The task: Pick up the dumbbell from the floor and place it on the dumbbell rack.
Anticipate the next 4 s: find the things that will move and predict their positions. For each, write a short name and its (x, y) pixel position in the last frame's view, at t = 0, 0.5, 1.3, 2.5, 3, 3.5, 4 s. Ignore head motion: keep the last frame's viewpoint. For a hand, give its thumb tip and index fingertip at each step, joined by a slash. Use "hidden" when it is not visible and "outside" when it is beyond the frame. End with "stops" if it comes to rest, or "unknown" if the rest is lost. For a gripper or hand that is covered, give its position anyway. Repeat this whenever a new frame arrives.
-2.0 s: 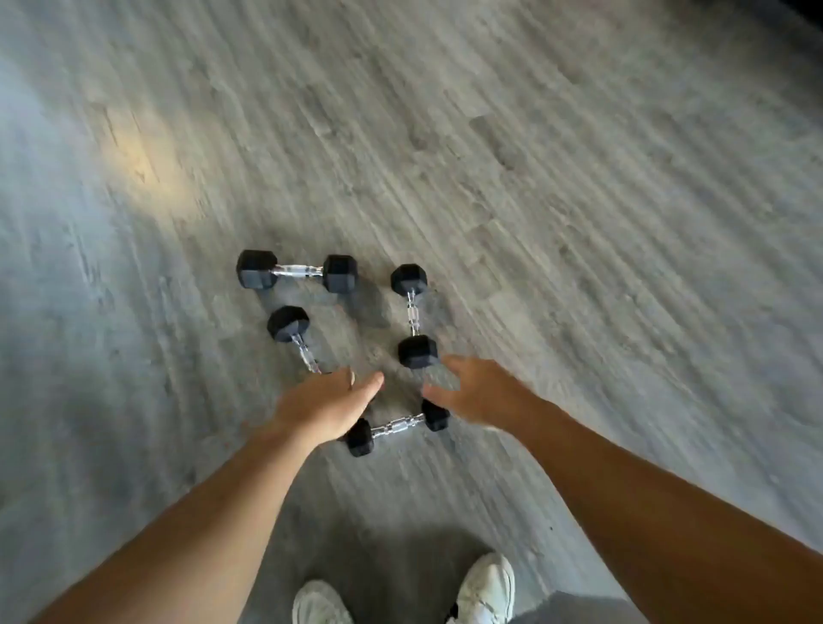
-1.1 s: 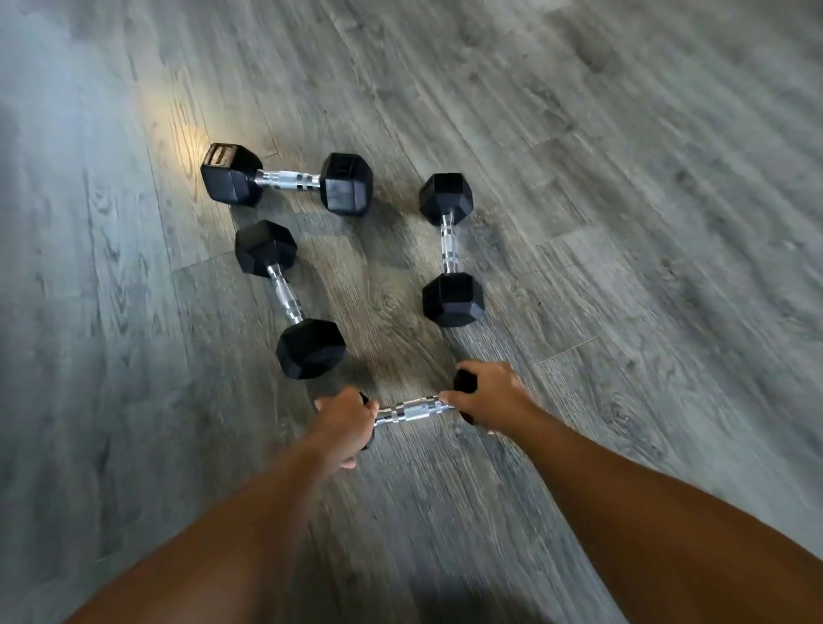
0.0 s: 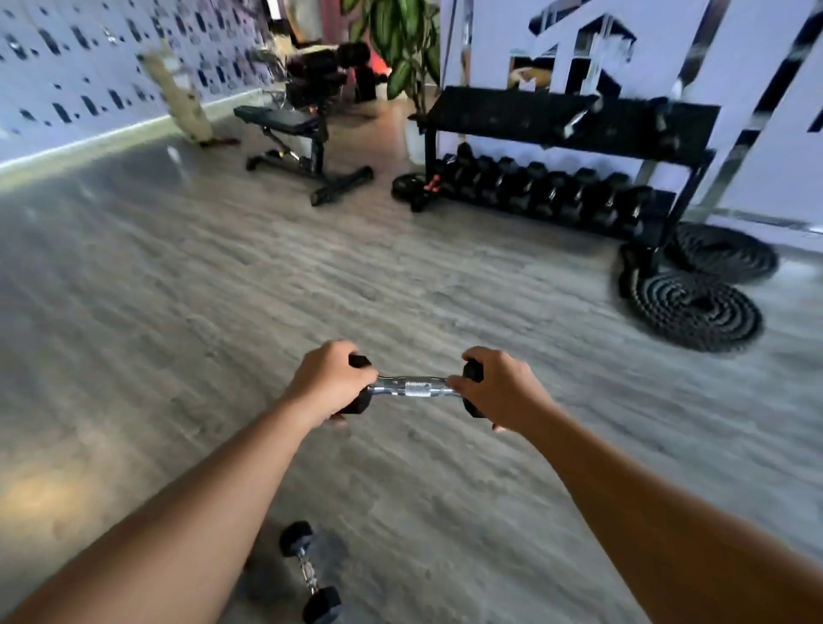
small black hex dumbbell: (414, 387) (454, 199) (481, 92) (474, 62) (466, 79) (466, 106) (466, 96)
left hand: (371, 372)/(368, 372) (426, 185)/(422, 184) (462, 92)/(461, 91) (462, 62)/(459, 65) (455, 83)/(452, 85) (455, 111)/(453, 114) (447, 94)/(446, 100)
right hand: (454, 373)/(470, 369) (489, 191)/(500, 193) (500, 90)/(506, 94) (484, 60)/(488, 62) (476, 76)/(481, 77) (475, 100)/(479, 101) (467, 87)/(471, 92)

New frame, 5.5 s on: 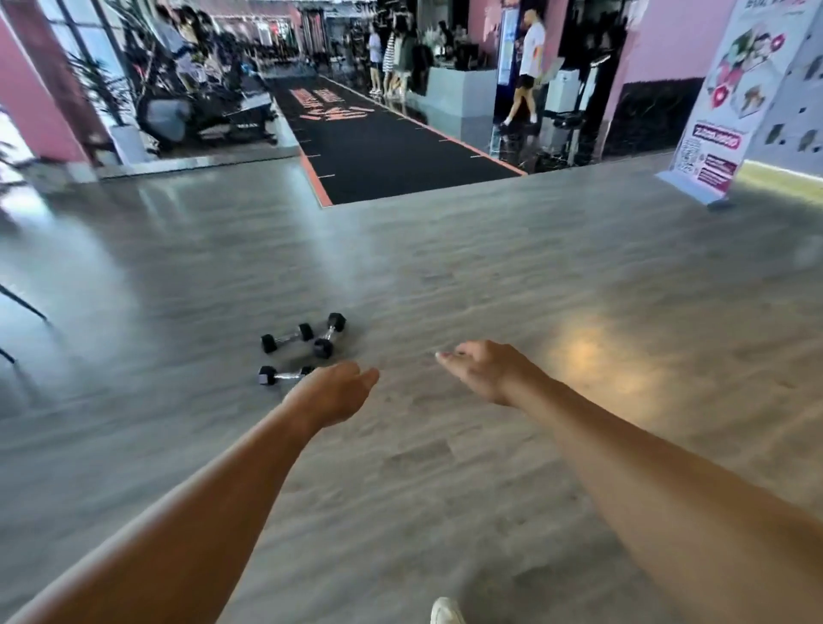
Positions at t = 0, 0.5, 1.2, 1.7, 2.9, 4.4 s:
medium black hex dumbbell: (287, 376) (287, 376) (287, 376) (287, 376) (283, 375) (327, 285)
left hand: (349, 367)/(349, 379) (237, 267)/(231, 289) (204, 222)/(202, 235) (238, 268)/(234, 276) (272, 369)/(270, 369) (331, 253)/(336, 254)
right hand: (426, 348)/(443, 355) (293, 258)/(312, 277) (238, 219)/(258, 230) (264, 260)/(276, 273) (292, 368)/(303, 372) (322, 291)/(316, 306)

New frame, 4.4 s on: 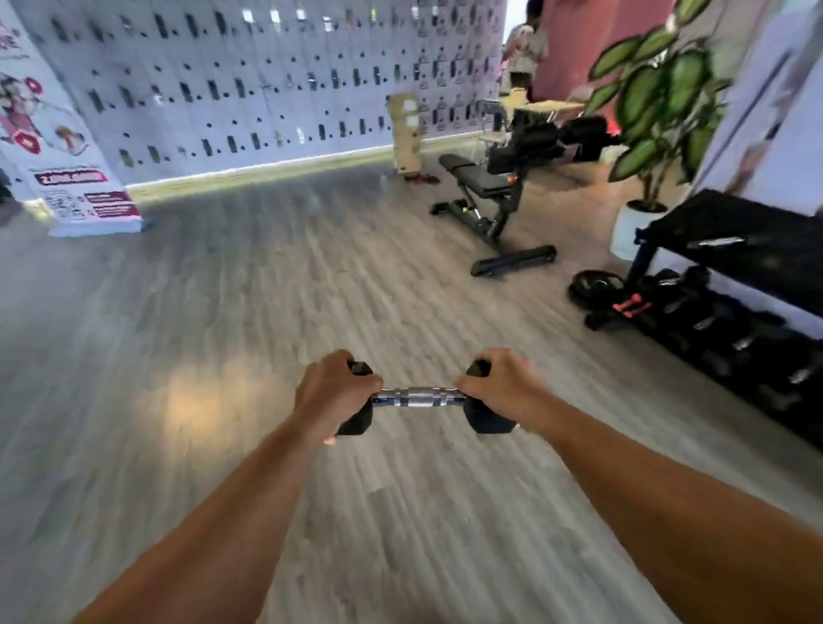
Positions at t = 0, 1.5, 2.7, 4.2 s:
medium black hex dumbbell: (419, 398) (789, 227) (767, 252) hidden
left hand: (380, 378)/(371, 380) (775, 206)/(766, 206) (745, 249)/(735, 250) (599, 261)/(577, 279)
right hand: (463, 377)/(482, 384) outside (786, 242)/(792, 241) (617, 245)/(592, 248)

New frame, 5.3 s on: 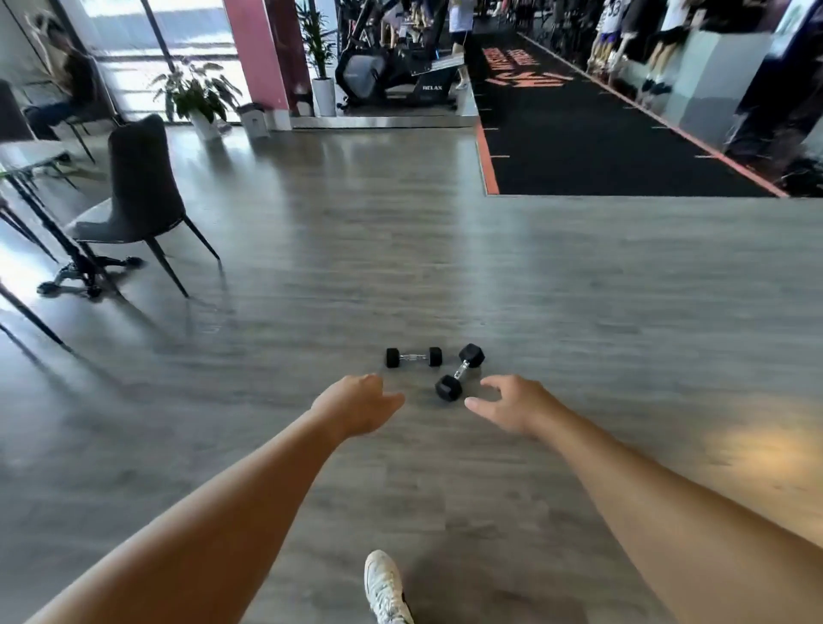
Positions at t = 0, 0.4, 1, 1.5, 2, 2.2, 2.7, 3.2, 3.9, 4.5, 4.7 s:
medium black hex dumbbell: (413, 358) (413, 358) (413, 358) (412, 355) (411, 371) (413, 365) (434, 274) (495, 183) (674, 308) hidden hidden
left hand: (399, 397)/(378, 407) (376, 274)/(363, 282) (388, 253)/(377, 263) (398, 330)/(394, 336) (399, 353)/(396, 353) (399, 349)/(397, 349) (420, 250)/(419, 251) (472, 156)/(473, 155) (676, 264)/(681, 263) unknown
right hand: (465, 401)/(481, 388) (425, 279)/(442, 277) (419, 257)/(430, 261) (418, 337)/(431, 336) (419, 351)/(429, 350) (420, 347)/(428, 349) (446, 256)/(457, 262) (502, 169)/(510, 175) (690, 326)/(683, 349) unknown

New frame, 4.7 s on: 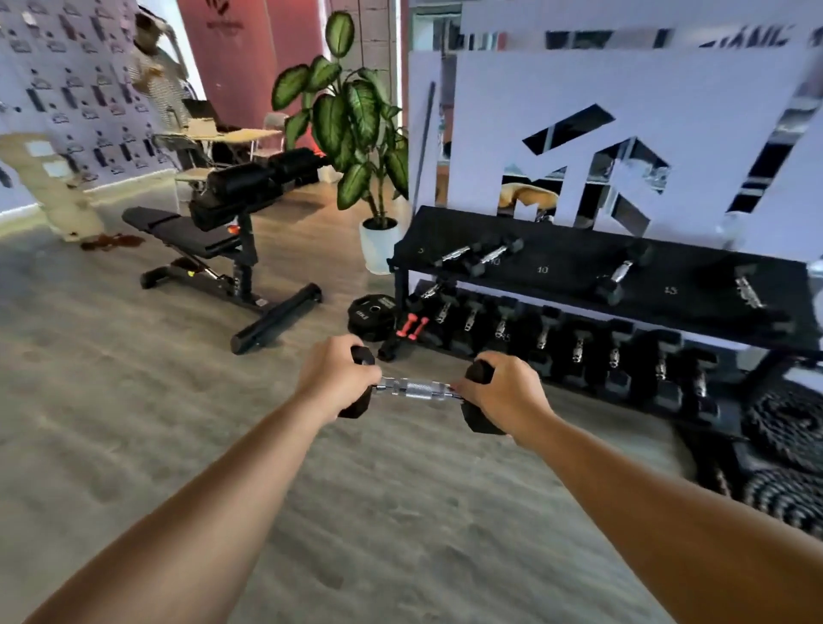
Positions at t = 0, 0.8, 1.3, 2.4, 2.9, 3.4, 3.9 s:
medium black hex dumbbell: (418, 390) (546, 234) (542, 218) (557, 245) (556, 236) hidden hidden
left hand: (385, 369)/(379, 363) (522, 232)/(519, 227) (528, 219)/(527, 216) (547, 245)/(549, 242) (506, 208)/(490, 214) (427, 219)/(405, 236) (384, 392)/(365, 439)
right hand: (455, 374)/(476, 381) (560, 241)/(569, 248) (553, 228)/(561, 238) (565, 252)/(571, 262) (519, 205)/(521, 215) (438, 210)/(438, 224) (380, 347)/(349, 356)

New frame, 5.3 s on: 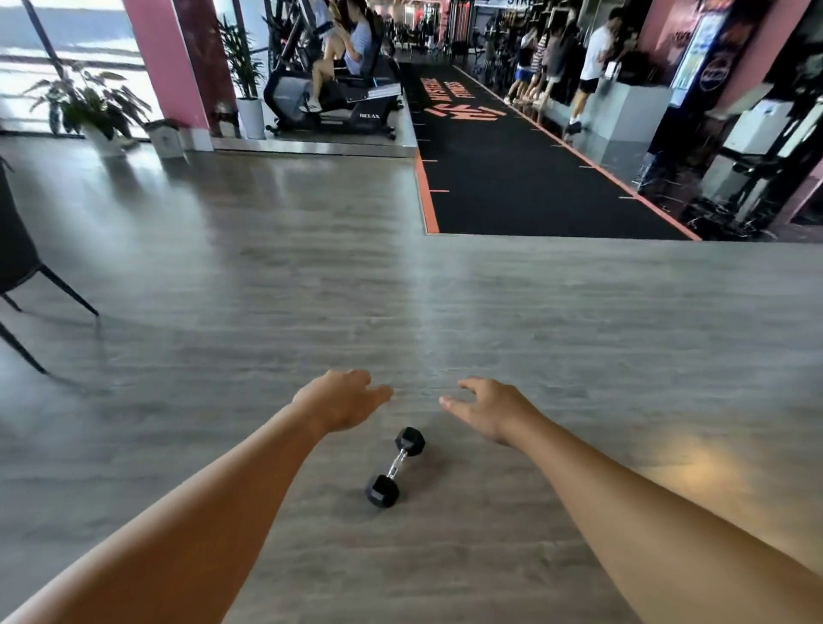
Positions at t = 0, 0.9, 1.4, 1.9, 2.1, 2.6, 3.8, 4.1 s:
large black hex dumbbell: (396, 464) (396, 464) (397, 466) (396, 471) (396, 470) (398, 431) (572, 322) (687, 439)
left hand: (387, 385)/(366, 400) (378, 366)/(373, 382) (382, 464)/(372, 476) (386, 472)/(378, 482) (385, 474)/(379, 482) (383, 430)/(376, 436) (556, 281)/(550, 273) (680, 380)/(671, 367)
right hand: (437, 397)/(459, 381) (407, 364)/(406, 358) (396, 441)/(395, 429) (399, 451)/(395, 440) (399, 448)/(399, 443) (406, 411)/(409, 405) (604, 318)/(613, 325) (736, 469)/(750, 488)

